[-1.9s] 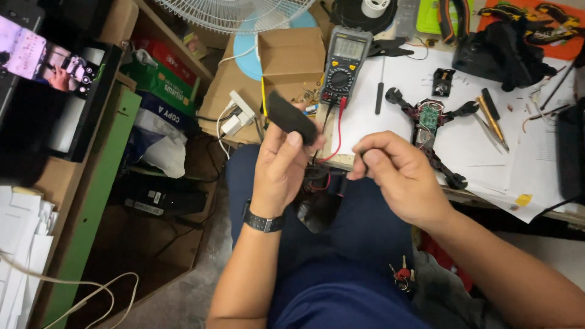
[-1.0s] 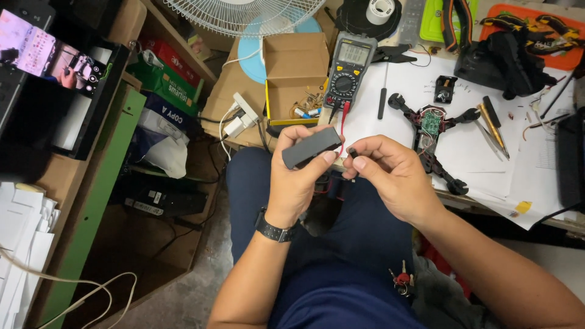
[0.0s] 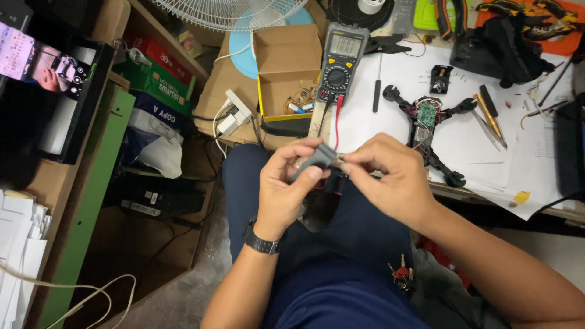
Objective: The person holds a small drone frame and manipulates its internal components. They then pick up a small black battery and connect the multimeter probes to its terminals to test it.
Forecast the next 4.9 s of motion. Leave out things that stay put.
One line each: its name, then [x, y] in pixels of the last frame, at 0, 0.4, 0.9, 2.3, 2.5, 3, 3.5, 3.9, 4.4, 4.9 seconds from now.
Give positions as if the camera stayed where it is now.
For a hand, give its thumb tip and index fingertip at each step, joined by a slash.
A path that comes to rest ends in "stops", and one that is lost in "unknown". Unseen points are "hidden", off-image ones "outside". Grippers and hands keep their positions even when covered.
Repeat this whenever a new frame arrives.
small black battery: [315, 161] [321, 204] [323, 217] [354, 203] [358, 200] [369, 162] [365, 145] [366, 144] [364, 143] [357, 141]
black charging cable plug: [339, 162] [335, 201] [335, 213] [342, 193] [338, 179] [336, 162] [339, 152] [339, 149] [333, 147] [334, 146]
left hand: [322, 172]/[313, 149] [327, 218]/[317, 193] [331, 228]/[319, 212] [349, 218]/[336, 195] [349, 200]/[335, 177] [346, 169]/[340, 152] [340, 162]/[343, 158] [338, 156]/[344, 155] [336, 151]/[337, 147] [337, 148]/[338, 149]
right hand: [348, 163]/[347, 156] [341, 196]/[338, 206] [341, 207]/[350, 223] [349, 186]/[341, 187] [354, 176]/[342, 175] [373, 174]/[362, 156] [374, 144]/[359, 135] [364, 157]/[359, 129] [361, 160]/[356, 130] [355, 154]/[352, 126]

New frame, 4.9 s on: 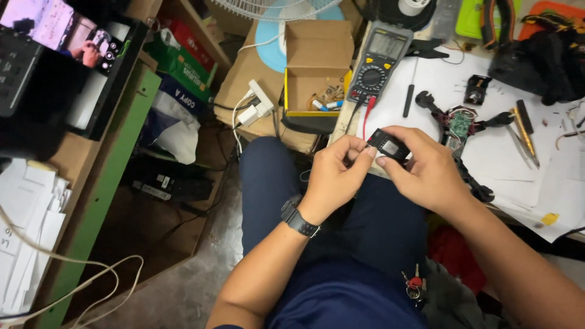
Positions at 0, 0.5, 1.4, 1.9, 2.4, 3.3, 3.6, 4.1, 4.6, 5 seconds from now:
small black battery: [388, 146] [385, 148] [380, 153] [380, 146] [372, 131] [384, 135] [386, 134] [380, 138] [390, 144] [393, 141]
black charging cable plug: [364, 149] [361, 149] [360, 143] [359, 140] [349, 131] [372, 122] [375, 120] [378, 116] [379, 124] [382, 124]
left hand: [367, 151]/[367, 152] [365, 150]/[363, 154] [366, 156]/[355, 165] [372, 145]/[368, 136] [355, 135]/[355, 128] [369, 125]/[373, 119] [371, 125]/[375, 118] [368, 119]/[376, 115] [373, 127]/[375, 122] [375, 126]/[381, 120]
right hand: [384, 158]/[385, 130] [380, 162]/[380, 133] [377, 168]/[377, 136] [384, 162]/[388, 140] [431, 138]/[435, 120] [511, 160]/[500, 151] [503, 162]/[492, 153] [505, 158]/[495, 150] stops

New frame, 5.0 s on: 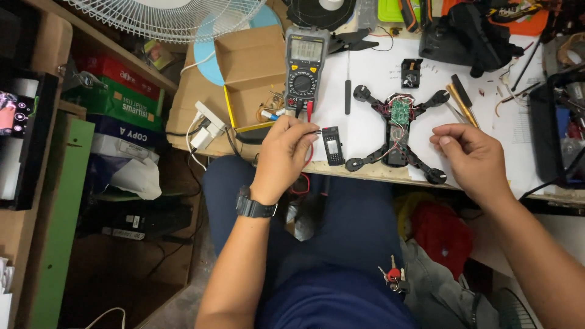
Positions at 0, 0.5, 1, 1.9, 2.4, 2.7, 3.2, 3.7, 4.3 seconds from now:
small black battery: [333, 146] [283, 158] [264, 182] [260, 174] [286, 167] [310, 166] [313, 162] [307, 157] [307, 157]
black charging cable plug: [316, 133] [260, 155] [244, 178] [240, 174] [267, 154] [297, 147] [296, 145] [296, 139] [296, 139]
left hand: [312, 136]/[317, 128] [263, 157]/[264, 149] [248, 178]/[249, 170] [243, 174]/[243, 166] [268, 158]/[271, 151] [297, 149]/[300, 145] [298, 150]/[298, 140] [324, 182]/[325, 173] [287, 111]/[307, 110]
right hand: [445, 138]/[436, 132] [337, 215]/[327, 211] [277, 192]/[286, 184] [305, 201]/[299, 213] [364, 148]/[345, 162] [370, 130]/[349, 143] [357, 128]/[336, 140] [342, 98]/[318, 113] [316, 224]/[309, 190]

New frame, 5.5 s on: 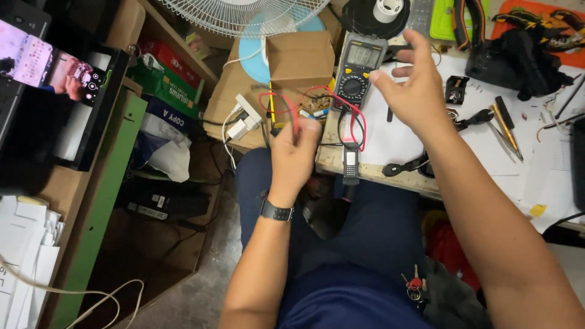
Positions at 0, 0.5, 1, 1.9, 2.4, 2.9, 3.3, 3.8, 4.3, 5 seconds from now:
gray digital multimeter: [357, 73] [354, 72] [428, 46] [426, 59] stops
red multimeter probe: [295, 123] [321, 142] [331, 132] [333, 130] [321, 119] [357, 137] [377, 124] [394, 131] [403, 129] [394, 133]
black multimeter probe: [274, 126] hidden hidden hidden [312, 123] [342, 121] [370, 119] [389, 133] [400, 133] [389, 136]
metal tweezers: [502, 142] [502, 142] [502, 142] [502, 142] [502, 142] [502, 142] [502, 142] [502, 142] [496, 130] [459, 153]
left hand: [311, 128]/[321, 132] [329, 150]/[329, 145] [340, 138]/[335, 142] [341, 137]/[341, 135] [329, 124]/[335, 114] [338, 107]/[348, 97] [385, 128]/[389, 119] [393, 133]/[396, 127] [407, 134]/[407, 126] [395, 133]/[393, 125]
right hand: [376, 73]/[406, 33] [361, 72]/[380, 39] [433, 53]/[464, 36] [437, 61]/[466, 38] [391, 123]/[400, 94] [380, 156]/[372, 143] [396, 149]/[389, 134] [500, 153]/[497, 141] [496, 143]/[497, 133] [456, 154]/[443, 141]

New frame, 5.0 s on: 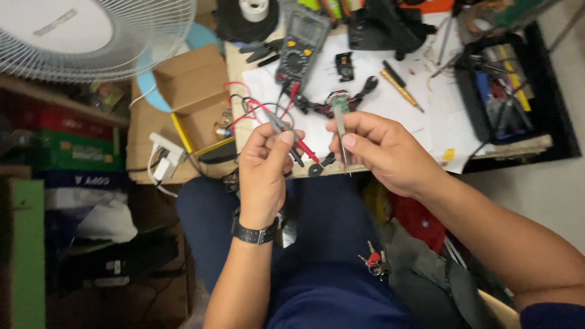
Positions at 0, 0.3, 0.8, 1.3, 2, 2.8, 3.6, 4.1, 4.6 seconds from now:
red multimeter probe: [288, 134] [274, 139] [266, 140] [256, 131] [256, 111] [245, 131] [270, 128] [267, 125] [280, 124]
black multimeter probe: [284, 139] [263, 143] [256, 144] [248, 135] [224, 129] [225, 139] [256, 128] [236, 138] [250, 144]
metal tweezers: [343, 139] [321, 138] [308, 148] [292, 153] [279, 122] [263, 124] [338, 118] [377, 114] [377, 114]
left hand: [288, 134]/[285, 126] [277, 142]/[270, 132] [271, 143]/[263, 134] [265, 133]/[255, 123] [240, 135]/[234, 121] [243, 137]/[244, 122] [276, 126]/[277, 123] [261, 143]/[249, 144] [274, 160]/[253, 136]
right hand: [346, 138]/[333, 128] [335, 131]/[327, 129] [316, 153]/[310, 134] [303, 158]/[295, 144] [287, 126]/[282, 124] [274, 131]/[269, 131] [363, 115]/[358, 103] [272, 134]/[262, 118] [283, 139]/[282, 138]

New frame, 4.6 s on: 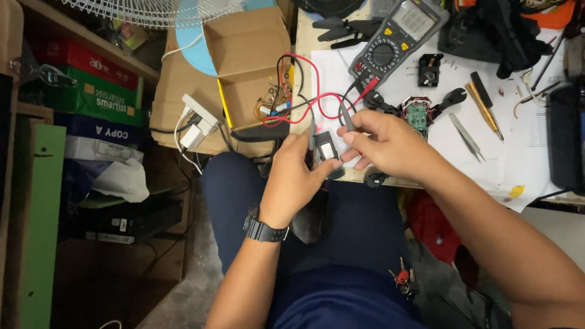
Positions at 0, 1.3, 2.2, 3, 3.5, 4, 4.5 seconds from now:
small black battery: [328, 154] [331, 162] stops
red multimeter probe: [347, 121] [352, 152] [337, 152] [346, 126] stops
black multimeter probe: [312, 137] [318, 163] [314, 153] [304, 148] [288, 144] [295, 142] [297, 143]
left hand: [338, 161]/[316, 128] [343, 174]/[322, 159] [338, 164]/[324, 149] [317, 156]/[311, 159] [305, 148]/[303, 146] [308, 146]/[305, 139] [310, 146]/[306, 137]
right hand: [349, 139]/[344, 136] [353, 160]/[347, 158] [344, 158]/[348, 151] [342, 136]/[338, 126] [337, 134]/[334, 129] stops

